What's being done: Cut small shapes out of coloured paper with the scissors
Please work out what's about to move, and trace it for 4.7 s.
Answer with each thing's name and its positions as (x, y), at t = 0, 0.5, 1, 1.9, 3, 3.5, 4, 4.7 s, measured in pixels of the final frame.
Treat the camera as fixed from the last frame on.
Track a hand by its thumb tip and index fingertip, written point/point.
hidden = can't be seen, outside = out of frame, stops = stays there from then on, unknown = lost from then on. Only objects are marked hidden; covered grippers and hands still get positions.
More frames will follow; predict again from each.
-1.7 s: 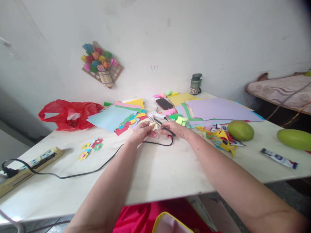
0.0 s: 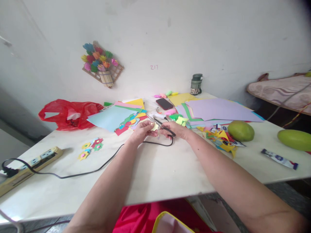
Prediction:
small pale yellow paper piece: (154, 127) (154, 127) (154, 127) (153, 126) (149, 123) stops

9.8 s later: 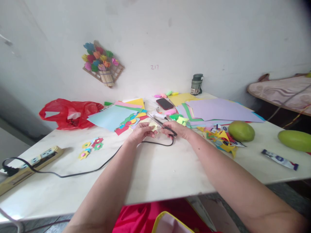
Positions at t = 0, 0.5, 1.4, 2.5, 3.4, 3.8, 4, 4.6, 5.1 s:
black-handled scissors: (162, 126) (162, 126) (161, 127) (162, 126) (161, 127) (161, 127) (162, 127) (162, 127) (167, 120)
small pale yellow paper piece: (153, 126) (153, 127) (153, 126) (154, 126) (155, 127) (155, 127) (155, 127) (153, 126) (144, 120)
left hand: (156, 128)/(153, 129) (156, 126)/(152, 128) (156, 125)/(152, 127) (155, 125)/(152, 127) (155, 125)/(152, 128) (155, 125)/(152, 128) (155, 125)/(152, 128) (153, 124)/(150, 126) (147, 119)/(143, 122)
right hand: (158, 134)/(162, 132) (159, 135)/(162, 133) (158, 135)/(161, 132) (157, 135)/(161, 132) (157, 135)/(161, 133) (157, 135)/(161, 133) (157, 135)/(161, 133) (157, 135)/(162, 132) (160, 127)/(165, 124)

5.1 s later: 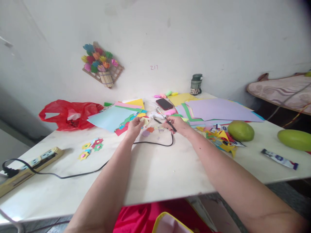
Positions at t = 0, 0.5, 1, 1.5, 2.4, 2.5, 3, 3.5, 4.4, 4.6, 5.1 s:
black-handled scissors: (167, 120) (166, 121) (163, 124) (163, 126) stops
small pale yellow paper piece: (143, 120) (147, 123) (151, 125) (152, 126) stops
right hand: (160, 128)/(165, 125) (159, 128)/(165, 126) (157, 133)/(163, 129) (157, 134)/(161, 130) (155, 134)/(159, 132) stops

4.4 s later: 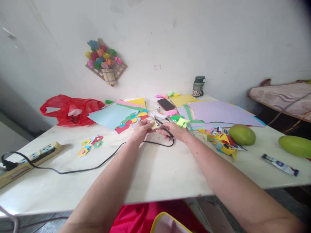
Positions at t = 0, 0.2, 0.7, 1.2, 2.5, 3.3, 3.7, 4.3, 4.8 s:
black-handled scissors: (162, 126) (162, 126) (162, 126) (162, 126) (166, 120) (166, 119) (165, 123) (164, 126) (164, 126)
left hand: (157, 122)/(151, 125) (157, 122)/(151, 125) (156, 122)/(151, 125) (156, 122)/(151, 125) (162, 132)/(160, 125) (158, 124)/(152, 125) (155, 122)/(149, 125) stops
right hand: (155, 132)/(160, 132) (155, 132)/(160, 132) (154, 132)/(159, 132) (154, 133)/(160, 132) (161, 128)/(162, 121) (161, 127)/(163, 122) (161, 131)/(165, 129) (159, 134)/(164, 133) (159, 133)/(163, 133)

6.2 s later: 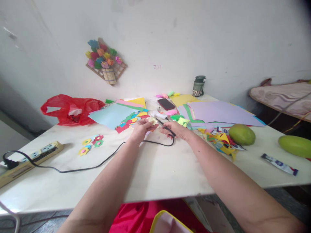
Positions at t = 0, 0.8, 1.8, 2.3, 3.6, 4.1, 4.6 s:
black-handled scissors: (163, 126) (163, 126) (163, 126) (162, 125) (162, 124) (168, 118) (165, 119)
small pale yellow paper piece: (152, 121) (152, 122) (154, 123) (154, 123) (154, 124) (155, 124) (157, 127)
left hand: (155, 122)/(149, 124) (155, 122)/(148, 124) (156, 124)/(152, 125) (158, 124)/(154, 124) (156, 124)/(155, 126) (160, 127)/(154, 128) (162, 131)/(157, 131)
right hand: (157, 133)/(162, 132) (157, 133)/(162, 131) (158, 134)/(162, 131) (159, 134)/(162, 129) (157, 134)/(162, 129) (160, 126)/(164, 119) (160, 127)/(161, 119)

